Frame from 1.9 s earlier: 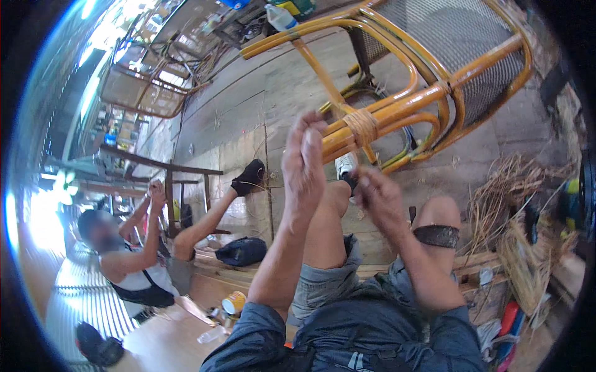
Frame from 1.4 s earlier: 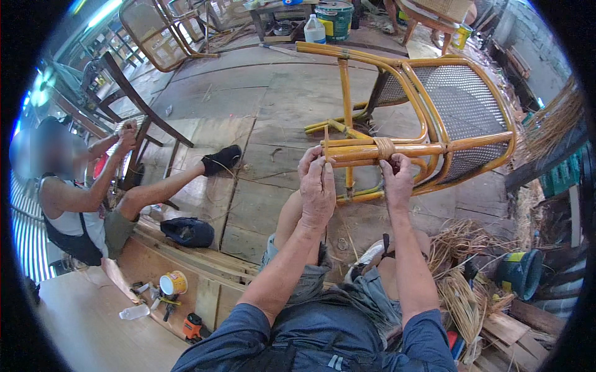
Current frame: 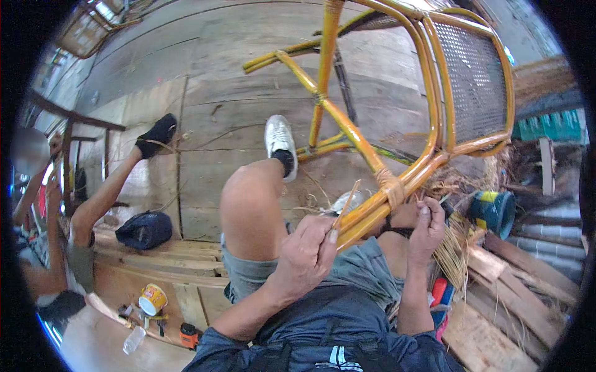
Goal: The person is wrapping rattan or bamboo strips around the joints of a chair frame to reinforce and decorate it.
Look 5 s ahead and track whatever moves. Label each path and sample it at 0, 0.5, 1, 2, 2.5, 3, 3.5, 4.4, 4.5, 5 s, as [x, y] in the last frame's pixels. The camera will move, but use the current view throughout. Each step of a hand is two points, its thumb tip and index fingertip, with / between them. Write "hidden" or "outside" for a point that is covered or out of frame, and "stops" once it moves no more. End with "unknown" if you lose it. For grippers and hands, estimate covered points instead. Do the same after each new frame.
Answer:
yellow rattan chair with mesh seat: [405, 116] [414, 153] [406, 149] [413, 168] [404, 152] [408, 146] [406, 154] [410, 187] [411, 180] [411, 182]
long thin rattan strip: [346, 205] [301, 211] [297, 211] [338, 202] [325, 197] [344, 185] [340, 196] [309, 190] stops
thin glue applicator stick: hidden hidden hidden hidden hidden [418, 267] [409, 269] [376, 275] [368, 273] [362, 275]
left hand: [333, 233]/[332, 224] [357, 259]/[358, 250] [360, 257]/[359, 247] [341, 248]/[342, 247] [340, 253]/[342, 248] [342, 240]/[340, 238] [347, 223]/[344, 229] [372, 241]/[369, 245] [372, 242]/[369, 244] [374, 241]/[375, 240]
right hand: [422, 210]/[422, 200] [408, 213]/[404, 204] [409, 209]/[405, 200] [406, 275]/[412, 270] [418, 283]/[421, 276] [422, 274]/[424, 274] [421, 269]/[420, 270] [396, 287]/[398, 282] [391, 283]/[391, 278] [390, 284]/[387, 276]

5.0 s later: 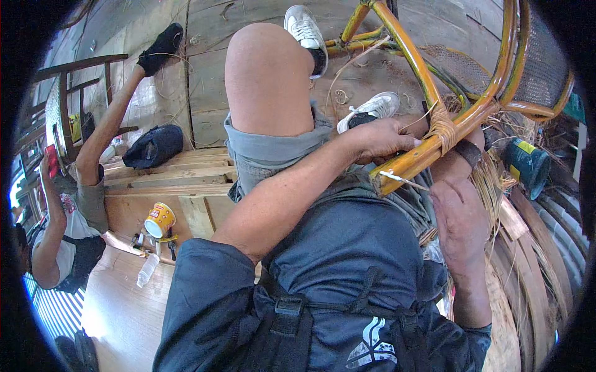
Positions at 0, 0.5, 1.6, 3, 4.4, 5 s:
long thin rattan strip: [337, 76] [346, 66] [360, 76] [339, 77] stops
thin glue applicator stick: [407, 181] [454, 175] hidden [411, 181] [409, 172] [413, 185]
left hand: [418, 146]/[418, 146] [414, 143]/[411, 145] [406, 139]/[400, 142] [419, 147]/[411, 152] [420, 145]/[419, 144] [418, 148]/[418, 139]
right hand: [439, 202]/[438, 190] [478, 205]/[480, 197] [460, 193]/[457, 193] [440, 201]/[440, 192] [446, 186]/[445, 176] [442, 201]/[443, 191]

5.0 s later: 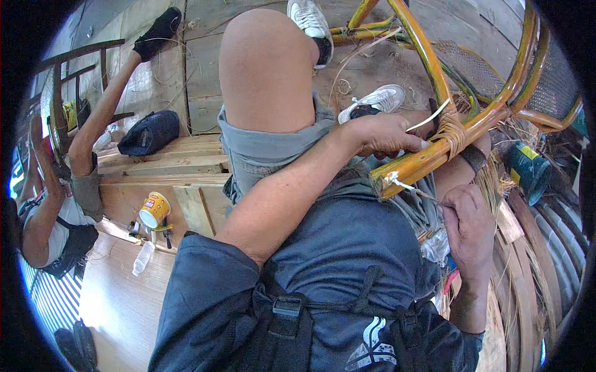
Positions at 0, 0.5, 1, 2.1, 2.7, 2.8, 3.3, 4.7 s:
yellow rattan chair with mesh seat: [473, 79] [473, 79] [472, 80] [481, 100] [481, 97] [480, 98] [482, 98] hidden
long thin rattan strip: [341, 68] [339, 70] [339, 71] [350, 57] [354, 73] [354, 74] [360, 69] [346, 68]
thin glue applicator stick: [416, 191] [414, 175] [429, 186] [514, 173] hidden hidden hidden [417, 184]
left hand: [423, 149]/[423, 139] [423, 149]/[421, 141] [420, 151]/[417, 134] [412, 143]/[410, 143] [411, 141]/[407, 141] [411, 140]/[408, 141] [414, 136]/[406, 139] [426, 145]/[420, 150]
right hand: [444, 209]/[446, 199] [453, 192]/[450, 177] [455, 208]/[454, 200] [511, 210]/[516, 205] [463, 192]/[461, 193] [463, 192]/[461, 193] [462, 195]/[460, 195] [451, 206]/[455, 197]

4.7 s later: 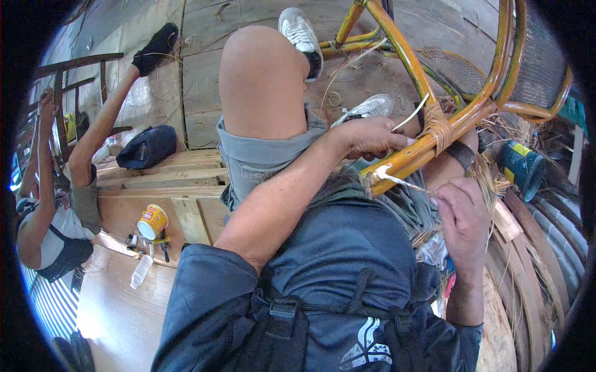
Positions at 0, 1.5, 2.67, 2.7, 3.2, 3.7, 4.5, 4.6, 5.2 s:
long thin rattan strip: [333, 79] [330, 83] [350, 85] [350, 84] [341, 83] [343, 80] stops
thin glue applicator stick: [406, 183] [357, 23] [356, 29] [362, 35] hidden hidden [449, 197] stops
left hand: [413, 147]/[409, 153] [240, 1]/[261, 0] [293, 27]/[301, 6] [292, 27]/[300, 6] [273, 1]/outside outside stops
right hand: [441, 201]/[444, 192] [373, 58]/[377, 56] [378, 71]/[378, 66] [390, 79]/[389, 74] [471, 193]/[471, 192] [460, 188]/[458, 187] [453, 205]/[453, 208] [453, 203]/[454, 205] [449, 203]/[449, 202]

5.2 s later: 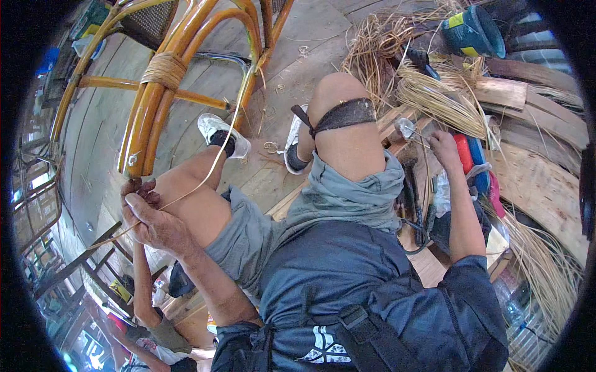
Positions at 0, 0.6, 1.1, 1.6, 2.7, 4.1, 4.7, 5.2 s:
yellow rattan chair with mesh seat: [177, 56] [176, 72] [171, 100] [171, 102] [168, 109] [171, 63] stops
long thin rattan strip: [209, 175] [201, 183] [196, 189] [199, 187] [198, 189] stops
thin glue applicator stick: [420, 136] [264, 110] [183, 145] [179, 144] [179, 158] [169, 154] [177, 146] [168, 142]
left hand: [129, 196]/[135, 180] [147, 193]/[141, 175] [149, 194]/[144, 177] [148, 193]/[145, 177] [148, 194]/[143, 177] [155, 195]/[147, 177] stops
right hand: [428, 140]/[428, 138] [290, 124]/[286, 120] [203, 150]/[202, 146] [195, 152]/[194, 147] [191, 165]/[192, 159] [192, 163]/[193, 160] [204, 148]/[202, 143] [199, 151]/[196, 141]

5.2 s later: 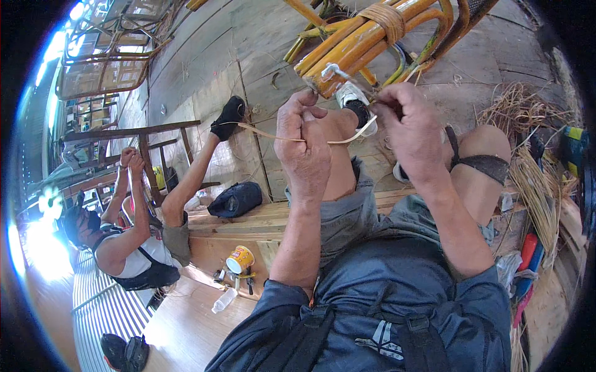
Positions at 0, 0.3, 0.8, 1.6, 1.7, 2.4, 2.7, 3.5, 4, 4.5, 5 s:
yellow rattan chair with mesh seat: [386, 23] [388, 25] [386, 26] [383, 23] [385, 22] [386, 35] [382, 43] [386, 37] [392, 20] stops
long thin rattan strip: [352, 139] [353, 138] [353, 138] [351, 138] [351, 137] [362, 139] [360, 139] [360, 138] [355, 137] [359, 134] [384, 182]
thin glue applicator stick: [354, 82] [341, 89] [518, 210] [507, 213] [513, 216] [373, 107] [351, 100] [346, 97] [346, 95] [381, 104] hidden
left hand: [306, 117]/[310, 95] [305, 116]/[311, 95] [289, 110]/[291, 92] [286, 106]/[288, 89] [287, 106]/[288, 89] [303, 113]/[309, 93] [302, 112]/[307, 93] [303, 114]/[306, 95] [307, 115]/[311, 96] [300, 111]/[295, 94] [322, 130]/[332, 120]
right hand: [378, 111]/[385, 101] [366, 116]/[376, 107] [523, 215]/[527, 213] [515, 219]/[515, 215] [517, 226]/[518, 222] [393, 125]/[390, 119] [371, 116]/[366, 114] [370, 116]/[364, 114] [370, 117]/[368, 113] [422, 130]/[431, 120] [503, 220]/[511, 213]

